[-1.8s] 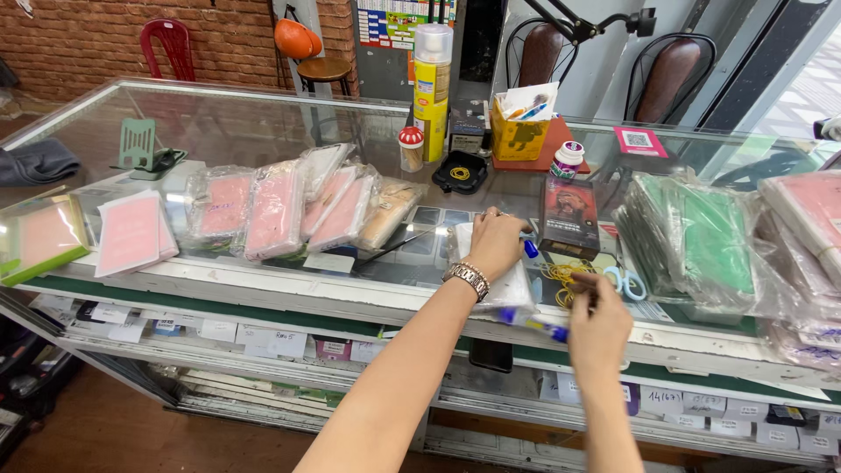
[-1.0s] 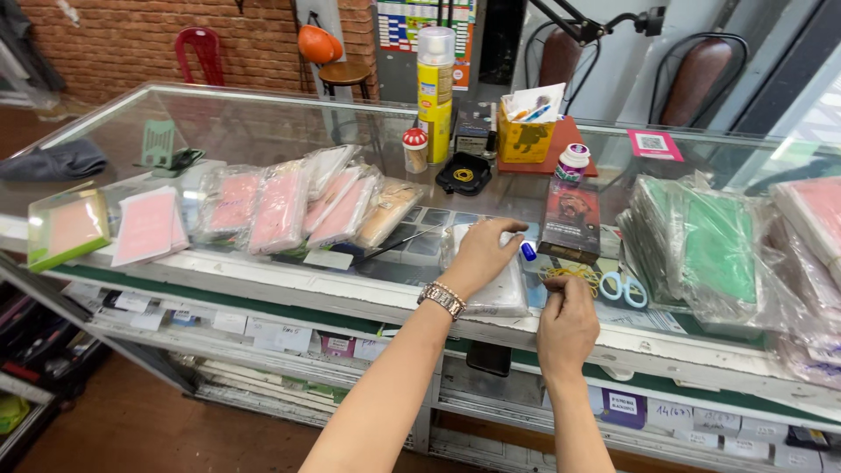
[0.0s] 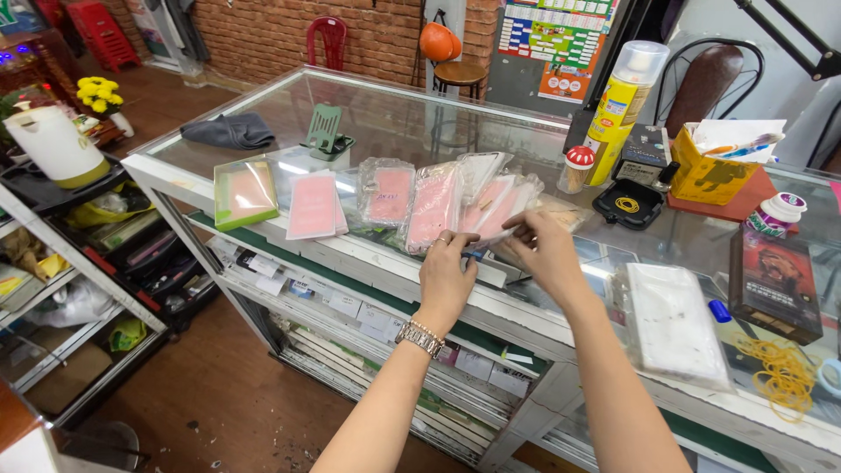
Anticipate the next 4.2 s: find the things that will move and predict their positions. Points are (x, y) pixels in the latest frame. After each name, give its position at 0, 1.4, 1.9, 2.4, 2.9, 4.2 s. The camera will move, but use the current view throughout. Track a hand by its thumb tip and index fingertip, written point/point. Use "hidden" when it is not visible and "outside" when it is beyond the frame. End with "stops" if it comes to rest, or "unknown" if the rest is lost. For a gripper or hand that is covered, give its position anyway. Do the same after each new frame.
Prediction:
bagged pack of beige screen protectors: (557, 219) (555, 226) (556, 192) (517, 194) (536, 233) (548, 230)
bagged pack of pink screen protectors: (506, 214) (677, 269) (608, 254) (558, 236) hidden hidden
bagged pack of pink screen protectors: (484, 205) (484, 205) (484, 205) (484, 205) (484, 205) (465, 205)
stack of pink screen protectors in white sleeves: (432, 209) (432, 209) (432, 209) (432, 209) (443, 202) (422, 180)
clear plastic bag: (432, 209) (432, 209) (432, 209) (432, 209) (443, 202) (422, 180)
left hand: (473, 261)/(474, 238) (564, 264)/(531, 211) (558, 257)/(512, 172) (526, 250)/(468, 170) (445, 203)/(422, 184) (409, 204)/(395, 193)
right hand: (507, 240)/(508, 223) (704, 301)/(756, 260) (628, 286)/(678, 246) (555, 265)/(602, 229) (576, 231)/(589, 206) (466, 225)/(473, 216)

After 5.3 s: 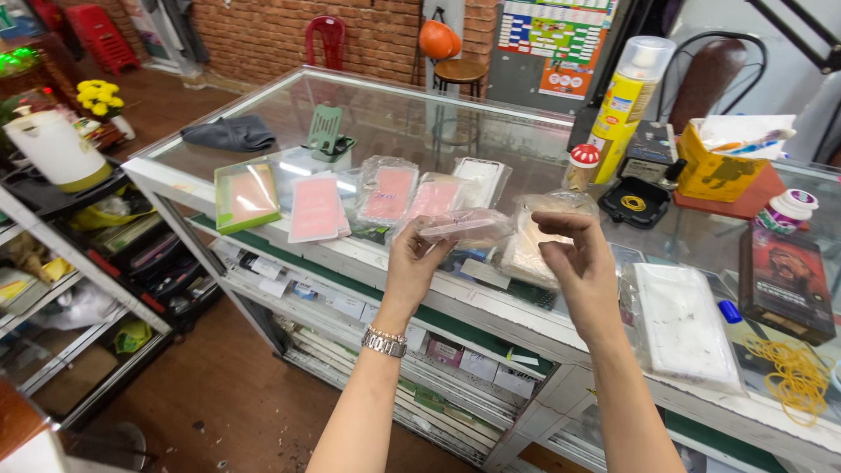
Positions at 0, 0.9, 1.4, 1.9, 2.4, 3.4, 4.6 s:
stack of pink screen protectors in white sleeves: (463, 229) (419, 213) (432, 226) (450, 236) (448, 238) (551, 288) (475, 315)
clear plastic bag: (463, 229) (419, 209) (437, 223) (455, 236) (453, 237) (554, 291) (474, 307)
left hand: (449, 242)/(449, 228) (402, 232)/(394, 221) (405, 241)/(402, 231) (416, 244)/(416, 242) (418, 248)/(416, 243) (491, 265)/(493, 234) (474, 313)/(470, 273)
right hand: (542, 245)/(547, 217) (536, 241)/(549, 208) (494, 264)/(497, 227) (489, 296)/(519, 227) (507, 270)/(523, 248) (577, 281)/(585, 236) (507, 253)/(503, 253)

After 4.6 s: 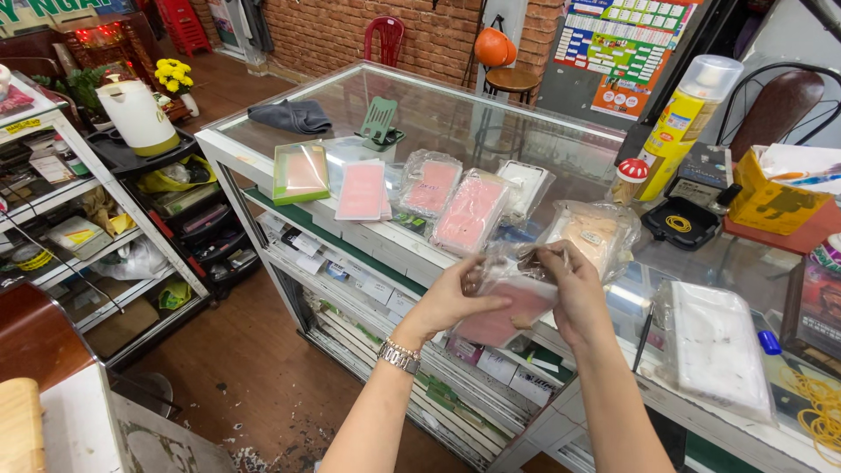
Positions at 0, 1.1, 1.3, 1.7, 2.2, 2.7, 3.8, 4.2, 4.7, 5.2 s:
stack of pink screen protectors in white sleeves: (506, 307) (579, 429) (610, 424) (601, 418) (542, 446) outside outside outside (450, 461) (438, 458)
clear plastic bag: (506, 300) (576, 429) (586, 452) (558, 434) outside outside outside outside outside outside
left hand: (505, 305)/(505, 267) (584, 401)/(581, 386) (581, 440)/(578, 420) (545, 433)/(539, 416) outside/(410, 429) outside outside outside (423, 470)/(430, 461) (429, 435)/(430, 438)
right hand: (544, 252)/(541, 252) (617, 374)/(609, 349) (649, 371)/(645, 352) (629, 417)/(635, 373) (592, 443)/(594, 410) outside outside outside/(460, 467) (465, 467)/(459, 433) (443, 453)/(444, 433)

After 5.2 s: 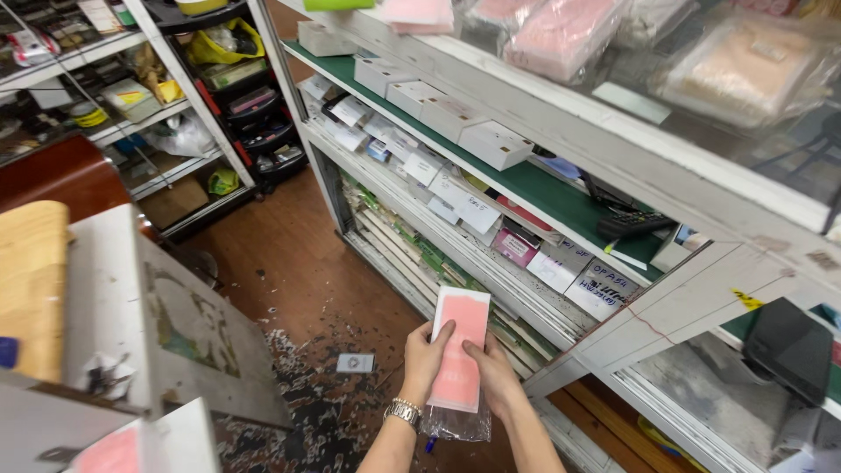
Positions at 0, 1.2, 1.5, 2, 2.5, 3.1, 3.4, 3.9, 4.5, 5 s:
stack of pink screen protectors in white sleeves: (459, 348) (487, 371) (483, 371) (478, 387) (488, 380) (524, 371) (529, 369) (523, 382) (399, 391) (643, 262)
clear plastic bag: (457, 418) (449, 382) hidden hidden hidden hidden hidden hidden hidden hidden
small box with white label: hidden (507, 290) (506, 292) (489, 311) (481, 308) (510, 307) (507, 308) (504, 317) (504, 317) hidden
thin bunch of pink sleeved screen protectors: hidden hidden hidden hidden hidden hidden (498, 325) (448, 332) (370, 306) (407, 238)
left hand: (452, 320)/(453, 326) (457, 330)/(443, 306) (487, 289)/(491, 292) (467, 298)/(480, 299) (477, 320)/(479, 315) (494, 324)/(501, 314) (488, 316)/(471, 311) (420, 328)/(416, 325) (366, 256)/(384, 259) (420, 222)/(426, 209)
right hand: (465, 345)/(469, 327) (507, 356)/(507, 348) (508, 355)/(518, 347) (502, 362)/(509, 352) (506, 361)/(514, 352) (528, 363)/(530, 359) (533, 365)/(534, 363) (526, 380)/(523, 371) (418, 333)/(424, 316) (471, 258)/(492, 236)

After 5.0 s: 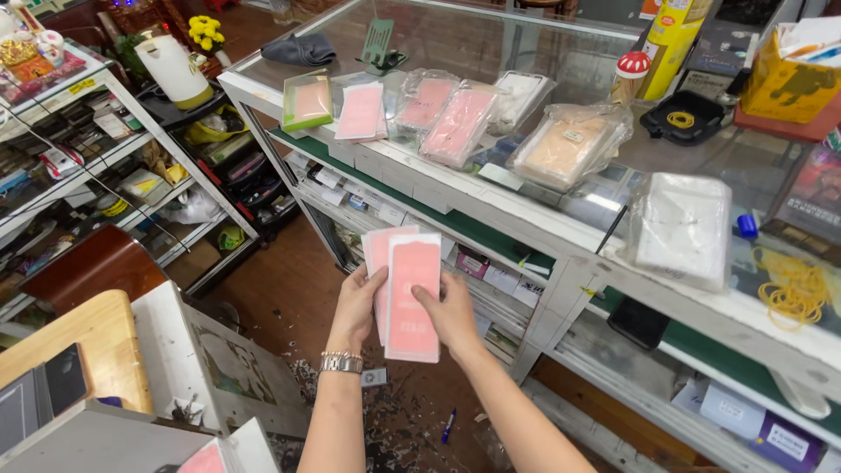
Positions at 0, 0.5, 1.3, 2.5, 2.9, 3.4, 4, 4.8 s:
stack of pink screen protectors in white sleeves: (414, 297) (628, 168) (692, 142) (692, 142) (692, 142) (692, 142) (692, 142) (670, 193)
thin bunch of pink sleeved screen protectors: (380, 279) (511, 207) (573, 185) (568, 190) (548, 207) (544, 205) (547, 205) (558, 226)
orange-backed glass screen protector: hidden hidden (713, 175) (628, 186) (613, 196) (607, 195) (612, 199) (667, 214)
translucent white sleeve: hidden hidden (713, 175) (628, 186) (613, 196) (607, 195) (612, 199) (667, 214)
left hand: (385, 269)/(390, 258) (518, 181)/(513, 176) (569, 162)/(538, 128) (542, 166)/(560, 164) (539, 172)/(551, 173) (557, 179)/(561, 188) (563, 180)/(568, 184) (567, 211)/(567, 206)
right hand: (414, 286)/(426, 271) (585, 179)/(592, 162) (712, 168)/(743, 137) (628, 181)/(636, 158) (613, 189)/(618, 169) (607, 191)/(612, 168) (609, 199)/(616, 172) (663, 183)/(696, 145)

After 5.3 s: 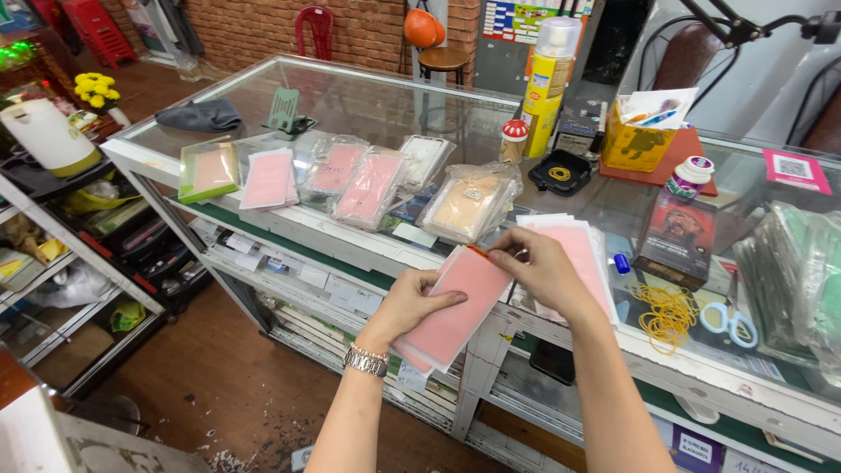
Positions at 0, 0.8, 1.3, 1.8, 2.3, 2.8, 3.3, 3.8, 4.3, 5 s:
thin bunch of pink sleeved screen protectors: (456, 307) (449, 327) (463, 330) (468, 333) (433, 353) (444, 349) (418, 387) (402, 382) (418, 397) (396, 346)
orange-backed glass screen protector: (460, 302) (484, 243) (466, 246) (456, 249) (416, 213) (434, 208) (432, 238) (423, 246) (427, 246) (454, 240)
orange-backed glass screen protector: hidden hidden (569, 272) (533, 256) (443, 285) (453, 273) (460, 271) (523, 197) (469, 288) (483, 247)
translucent white sleeve: hidden hidden (569, 272) (533, 256) (443, 285) (453, 278) (443, 324) (422, 326) (423, 341) (415, 320)
left hand: (463, 299)/(457, 299) (463, 293)/(461, 296) (464, 267)/(469, 265) (459, 266)/(429, 219) (427, 249)/(430, 249) (445, 256)/(448, 255) (448, 291)/(446, 284) (428, 290)/(426, 287) (435, 299)/(439, 282) (396, 288)/(399, 280)
right hand: (493, 256)/(493, 253) (501, 232)/(498, 212) (549, 271)/(599, 242) (541, 245)/(539, 231) (455, 305)/(455, 294) (457, 302)/(456, 287) (492, 225)/(490, 226) (547, 186)/(552, 170) (472, 241)/(464, 234) (501, 206)/(495, 197)

